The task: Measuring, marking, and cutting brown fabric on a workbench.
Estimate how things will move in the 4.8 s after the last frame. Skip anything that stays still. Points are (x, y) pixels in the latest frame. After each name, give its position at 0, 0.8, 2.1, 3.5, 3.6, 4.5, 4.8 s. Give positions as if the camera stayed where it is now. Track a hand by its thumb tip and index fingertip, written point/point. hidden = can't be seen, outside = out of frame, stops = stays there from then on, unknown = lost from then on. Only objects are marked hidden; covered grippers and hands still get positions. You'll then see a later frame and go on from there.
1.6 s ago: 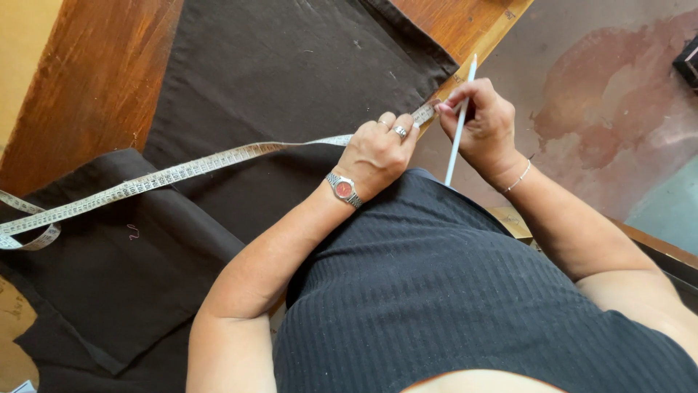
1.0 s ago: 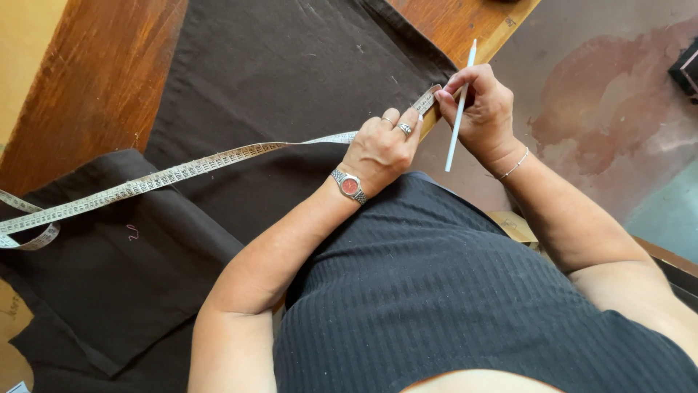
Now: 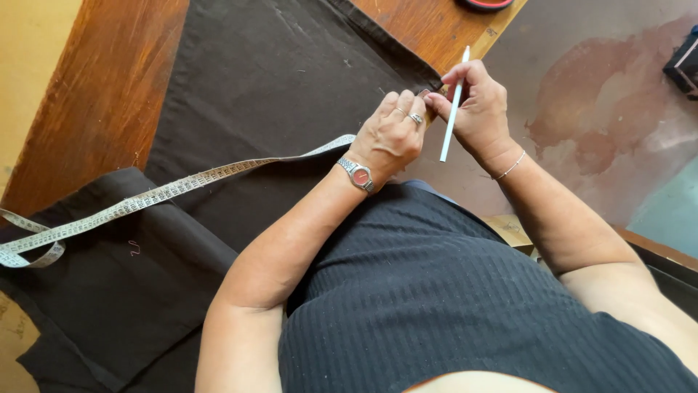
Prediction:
white measuring tape: (166, 192) (164, 191) (159, 195) (146, 196) stops
white marking pencil: (455, 105) (489, 121) (492, 125) (438, 115) (437, 116) (421, 125) (420, 125)
left hand: (424, 111)/(430, 97) (422, 106)/(432, 94) (412, 121)/(421, 109) (362, 108)/(368, 104) (362, 108)/(369, 105) (371, 112)/(375, 104) (376, 110)/(379, 105)
right hand: (428, 97)/(448, 85) (442, 101)/(452, 102) (452, 98)/(450, 92) (419, 92)/(411, 83) (419, 91)/(412, 82) (397, 118)/(394, 95) (397, 117)/(393, 94)

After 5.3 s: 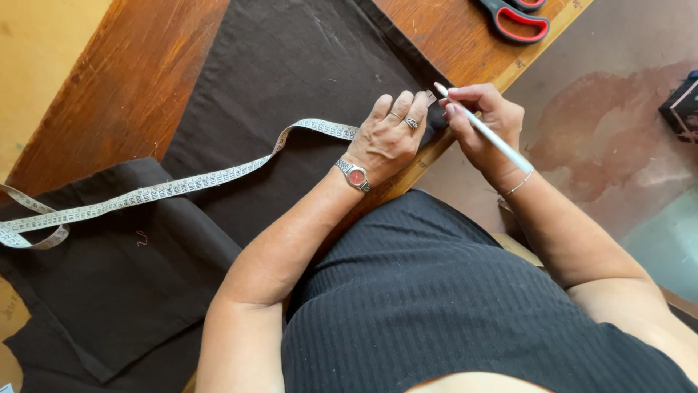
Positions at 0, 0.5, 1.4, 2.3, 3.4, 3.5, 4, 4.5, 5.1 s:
white measuring tape: (170, 189) (169, 190) (163, 191) (165, 189) (160, 190) stops
white marking pencil: (484, 129) (485, 119) (482, 128) (472, 136) (452, 129) (451, 125) (450, 104) (455, 83) (447, 89)
left hand: (419, 117)/(425, 107) (421, 117)/(428, 108) (415, 121)/(417, 114) (381, 96)/(385, 94) (388, 94)/(387, 93) (388, 91)/(386, 92) (386, 92)/(385, 90) (384, 84)/(394, 67) (385, 83)/(395, 61)
right hand: (449, 104)/(451, 93) (445, 99)/(443, 94) (450, 107)/(448, 98) (443, 110)/(445, 101) (421, 106)/(419, 88) (418, 102)/(415, 80) (418, 80)/(415, 63) (414, 68)/(416, 64) (411, 69)/(415, 70)

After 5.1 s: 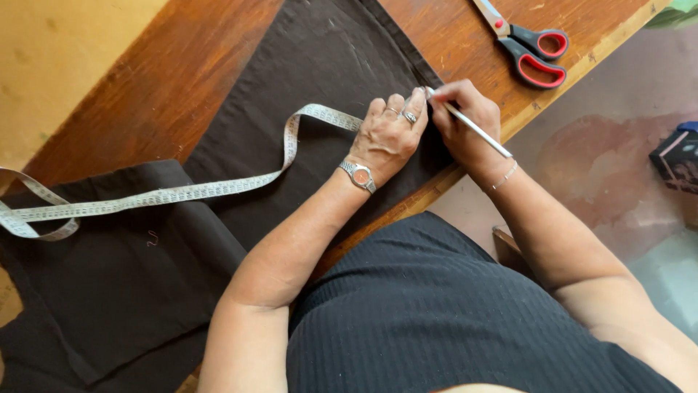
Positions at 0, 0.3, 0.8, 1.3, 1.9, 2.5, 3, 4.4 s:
white marking pencil: (469, 122) (561, 103) (551, 113) (478, 142) (470, 142) (471, 143) (472, 142) (478, 129)
left hand: (412, 111)/(423, 92) (403, 104)/(418, 96) (396, 105)/(393, 106) (390, 127)/(389, 128) (379, 110)/(380, 111) (376, 98)/(378, 96) (367, 97)/(369, 97) (356, 93)/(363, 86)
right hand: (436, 100)/(441, 102) (512, 74)/(514, 71) (492, 97)/(491, 98) (449, 111)/(444, 111) (442, 113)/(437, 112) (444, 114)/(438, 113) (445, 114)/(439, 110) (440, 106)/(427, 98)

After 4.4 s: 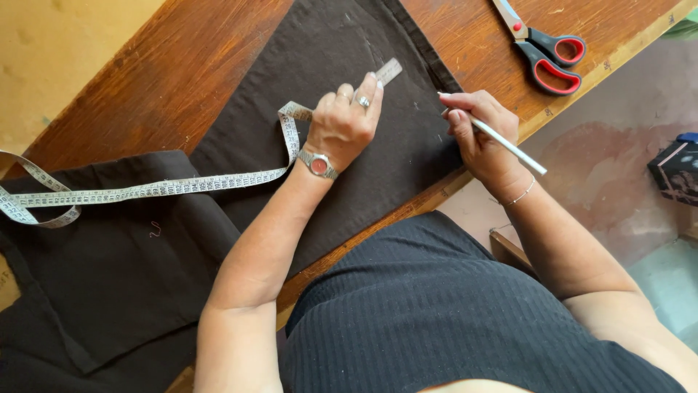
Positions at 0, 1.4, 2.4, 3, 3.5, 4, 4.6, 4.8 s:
white marking pencil: (492, 133) (490, 135) (458, 68) (458, 74) (461, 80) stops
left hand: (369, 90)/(377, 84) (374, 69)/(380, 72) (384, 77)/(404, 55) (383, 76)/(403, 56) (360, 62)/(362, 77) (360, 58)/(365, 67) (365, 51)/(367, 65) (360, 52)/(366, 71)
right hand: (455, 108)/(441, 99) (452, 112)/(443, 105) (420, 54)/(427, 57) stops

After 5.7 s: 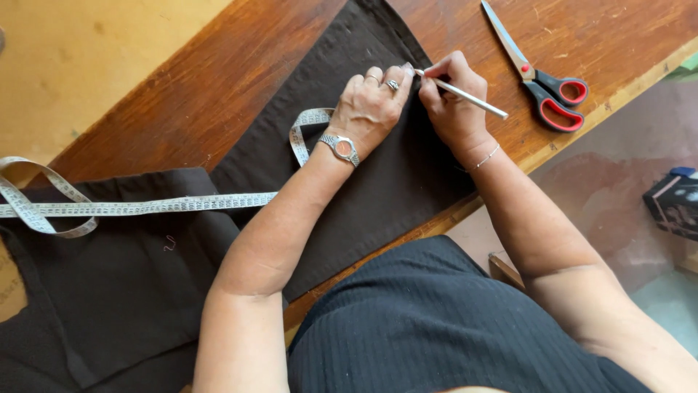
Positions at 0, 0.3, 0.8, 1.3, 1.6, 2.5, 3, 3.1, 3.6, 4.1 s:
white marking pencil: (461, 94) (459, 93) (480, 91) (475, 92) (473, 93) (457, 81) (449, 58) stops
left hand: (391, 79)/(408, 66) (395, 80)/(408, 66) (375, 85)/(379, 96) (368, 62)/(370, 74) (368, 55)/(370, 67) (369, 56)/(382, 44) (374, 54)/(387, 36) stops
right hand: (428, 76)/(433, 78) (426, 76)/(432, 77) (440, 67)/(448, 69) (435, 69)/(444, 71) (435, 71)/(442, 72) (417, 61)/(424, 59) (408, 40)/(417, 45) stops

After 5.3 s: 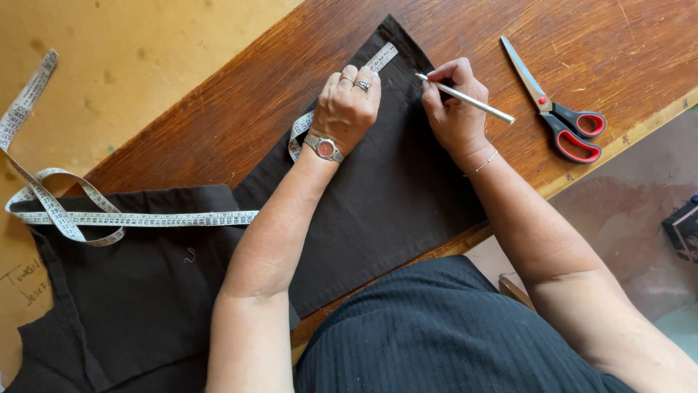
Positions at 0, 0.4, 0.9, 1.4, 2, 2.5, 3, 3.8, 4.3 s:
white marking pencil: (465, 97) (464, 98) (464, 97) (443, 62) (439, 68) (462, 57) hidden hidden (396, 17)
dark brown fabric garment: (232, 233) (232, 233) (232, 233) (232, 233) (232, 233) (232, 233) (232, 233) (308, 303) (365, 271)
left hand: (364, 71)/(368, 75) (366, 70)/(371, 73) (359, 72)/(367, 74) (368, 68)/(381, 61) (369, 64)/(380, 62) (362, 65)/(368, 66) (419, 124)/(412, 110) (437, 142)/(439, 109) (399, 54)/(405, 52)
right hand: (428, 81)/(434, 81) (428, 81)/(434, 82) (428, 81)/(434, 82) (409, 54)/(414, 53) (406, 54)/(411, 52) (423, 34)/(431, 38) unknown

